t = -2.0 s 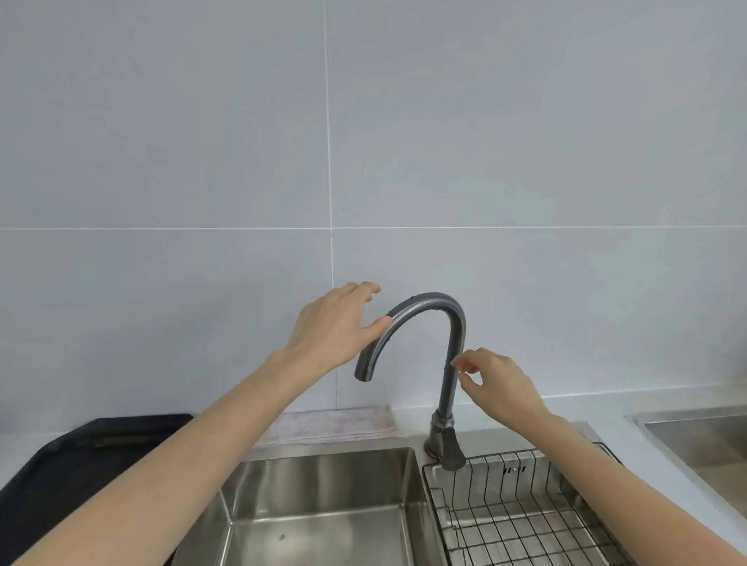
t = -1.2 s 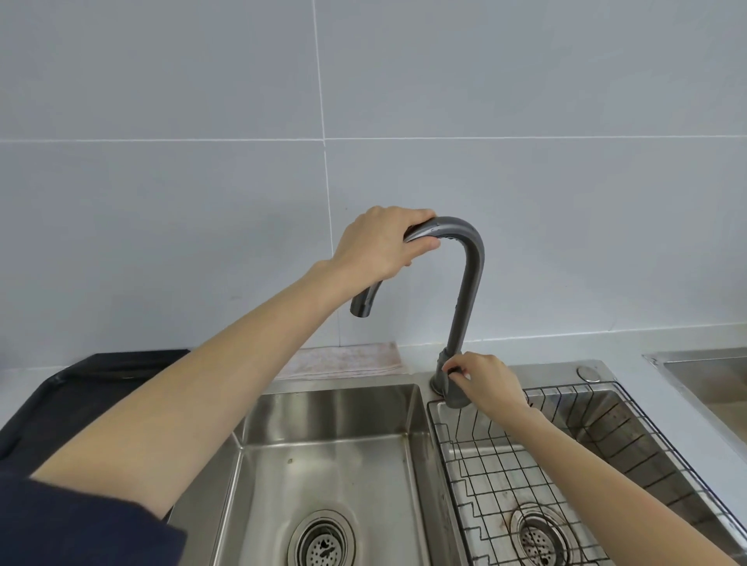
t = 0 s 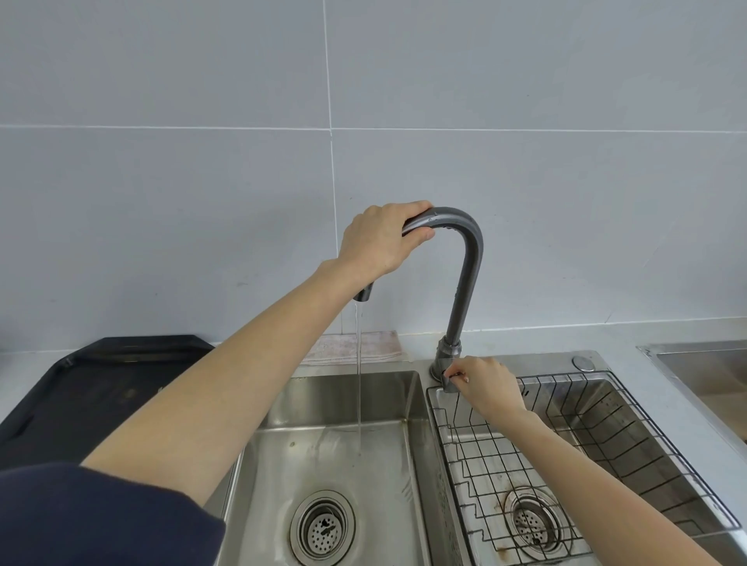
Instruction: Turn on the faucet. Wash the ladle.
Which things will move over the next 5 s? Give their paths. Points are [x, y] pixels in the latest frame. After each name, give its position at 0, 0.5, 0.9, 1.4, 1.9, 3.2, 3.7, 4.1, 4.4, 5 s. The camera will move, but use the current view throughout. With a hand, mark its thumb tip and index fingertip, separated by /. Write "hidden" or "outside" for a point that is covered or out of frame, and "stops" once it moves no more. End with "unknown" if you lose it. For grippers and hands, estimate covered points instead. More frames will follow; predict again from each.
twisted bar spoon with small round bowl: hidden hidden hidden hidden [135, 470] [206, 463] [318, 456] [346, 442] [346, 431] [341, 428]
left hand: [433, 223]/[435, 207] [422, 242]/[421, 199] [352, 287]/[342, 240] [218, 393]/[214, 350] [124, 471]/[124, 451] [201, 473]/[206, 481] [319, 479]/[315, 487] [349, 468]/[348, 477] [347, 457]/[346, 464] [342, 462]/[339, 468]
right hand: [458, 371]/[445, 369] [448, 369]/[437, 366] [395, 400]/[389, 375] [298, 447]/[299, 413] [195, 473]/[201, 466] [214, 437]/[210, 435] [335, 409]/[331, 401] [355, 373]/[349, 371] [354, 339]/[351, 334] [355, 334]/[346, 330]

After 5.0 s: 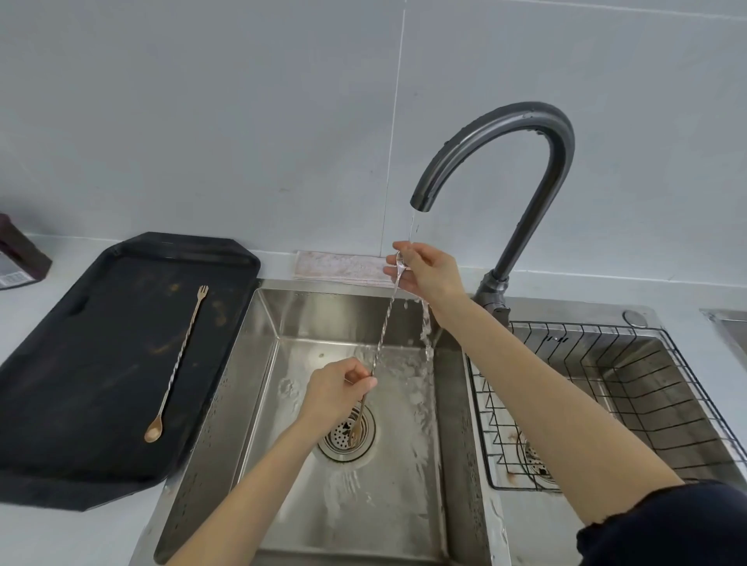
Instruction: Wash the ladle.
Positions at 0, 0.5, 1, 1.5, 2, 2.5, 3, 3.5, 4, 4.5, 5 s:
twisted bar spoon with small round bowl: [379, 344] [385, 338] [408, 323] [413, 319] [409, 311] [412, 309] [399, 290] [398, 278] [385, 263] [351, 320] [347, 399]
left hand: [376, 375]/[373, 381] [389, 352]/[390, 328] [405, 304]/[420, 307] [418, 256]/[419, 260] [413, 247]/[420, 250] [422, 246]/[426, 247] [409, 254]/[420, 246] [403, 234]/[411, 239] [352, 208]/[365, 210] [309, 295]/[309, 295] [297, 389]/[297, 395]
right hand: [403, 253]/[392, 249] [411, 290]/[393, 286] [398, 339]/[404, 352] [405, 336]/[415, 351] [398, 333]/[408, 338] [403, 331]/[407, 339] [397, 286]/[393, 288] [396, 274]/[390, 278] [418, 314]/[413, 313] [406, 356]/[404, 356] [404, 408]/[404, 407]

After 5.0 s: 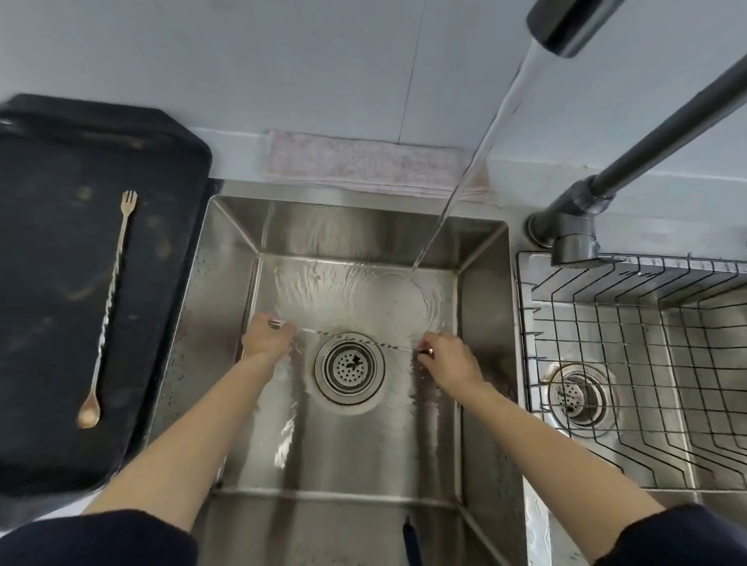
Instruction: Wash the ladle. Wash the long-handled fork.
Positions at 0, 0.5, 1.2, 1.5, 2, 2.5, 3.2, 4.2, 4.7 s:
twisted bar spoon with small round bowl: [350, 338] [352, 350] [359, 357] stops
twisted long-handled fork with teardrop spoon end: [110, 305] [110, 305] [110, 305] [110, 305] [113, 313] [133, 310] [196, 299] [374, 309] [377, 295]
left hand: [289, 324]/[289, 330] [296, 341]/[297, 346] [272, 332]/[264, 309] [170, 327]/[170, 301] [97, 343]/[86, 337] [109, 338]/[110, 338] [172, 346]/[168, 346] [349, 357]/[345, 373] [357, 342]/[358, 342]
right hand: [421, 351]/[420, 347] [428, 355]/[422, 351] [384, 361]/[378, 334] [291, 360]/[287, 335] [136, 337]/[141, 325] [119, 334]/[135, 318] [171, 279]/[156, 285] [430, 216]/[417, 206] [427, 210]/[408, 200]

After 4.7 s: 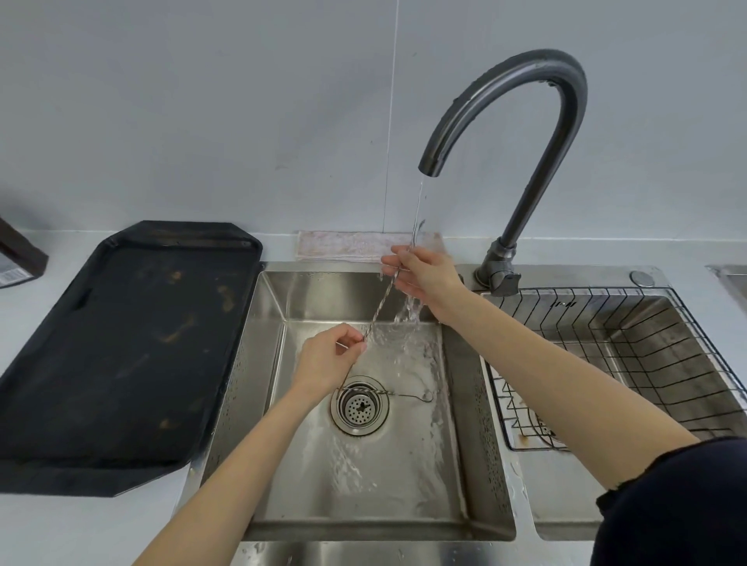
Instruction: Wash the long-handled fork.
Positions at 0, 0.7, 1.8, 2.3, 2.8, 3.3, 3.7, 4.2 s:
twisted long-handled fork with teardrop spoon end: [376, 315] [412, 263] [413, 286] [418, 287] [417, 276] [420, 279] [417, 284] [392, 228]
left hand: [365, 339]/[366, 340] [400, 293]/[409, 292] [418, 250]/[421, 251] [424, 218]/[426, 222] [421, 233]/[427, 238] [420, 206]/[432, 214] [422, 213]/[435, 206] [361, 151]/[377, 143]
right hand: [399, 253]/[388, 251] [422, 214]/[413, 208] [413, 318]/[407, 325] [407, 319]/[418, 326] [409, 308]/[417, 317] [410, 314]/[423, 325] [409, 312]/[411, 333] [406, 265]/[403, 269]

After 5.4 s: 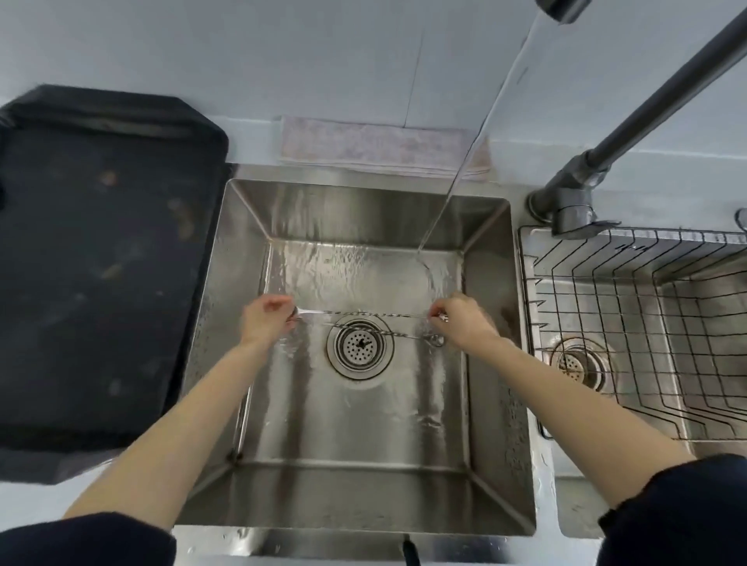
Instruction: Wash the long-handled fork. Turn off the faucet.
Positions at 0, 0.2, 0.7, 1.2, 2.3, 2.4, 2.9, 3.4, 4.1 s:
twisted long-handled fork with teardrop spoon end: [365, 314] [360, 337] [365, 342] [371, 342] stops
left hand: [289, 309]/[292, 301] [293, 344]/[300, 338] [298, 352]/[302, 347] [305, 333]/[300, 314] outside outside outside outside outside
right hand: [431, 316]/[430, 314] [426, 326]/[427, 324] [432, 326]/[427, 323] [449, 314]/[441, 302] [621, 214]/[603, 217] [620, 219]/[602, 220] [621, 209]/[601, 205] [605, 184]/[583, 185] [609, 192]/[588, 193]

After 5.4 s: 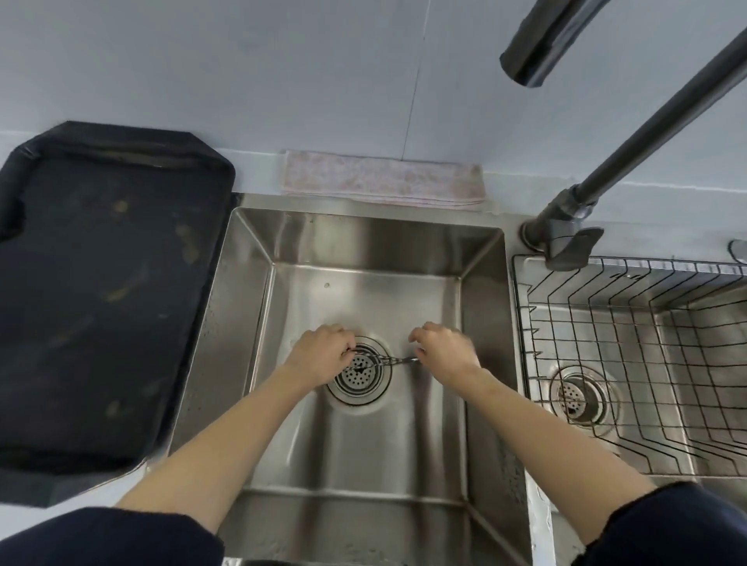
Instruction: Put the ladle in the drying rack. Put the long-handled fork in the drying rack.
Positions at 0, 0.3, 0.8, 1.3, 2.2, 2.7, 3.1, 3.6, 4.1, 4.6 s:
twisted long-handled fork with teardrop spoon end: [369, 364] [360, 366] [362, 362] [376, 367] [680, 428] [708, 386] [651, 354] [655, 357] [707, 405] [707, 405]
left hand: [351, 350]/[352, 344] [339, 370]/[341, 361] [338, 359]/[344, 355] [348, 352]/[350, 351] [589, 391]/[584, 380] [618, 357]/[613, 352] [566, 340]/[570, 339] [567, 343]/[574, 339] [588, 354]/[584, 331] [448, 366]/[451, 321]
right hand: [421, 341]/[410, 333] [411, 357]/[402, 352] [413, 351]/[404, 346] [444, 354]/[425, 342] outside/[721, 380] outside/[724, 353] [679, 351]/[661, 344] [671, 354]/[652, 340] [684, 367]/[666, 339] [560, 374]/[546, 342]

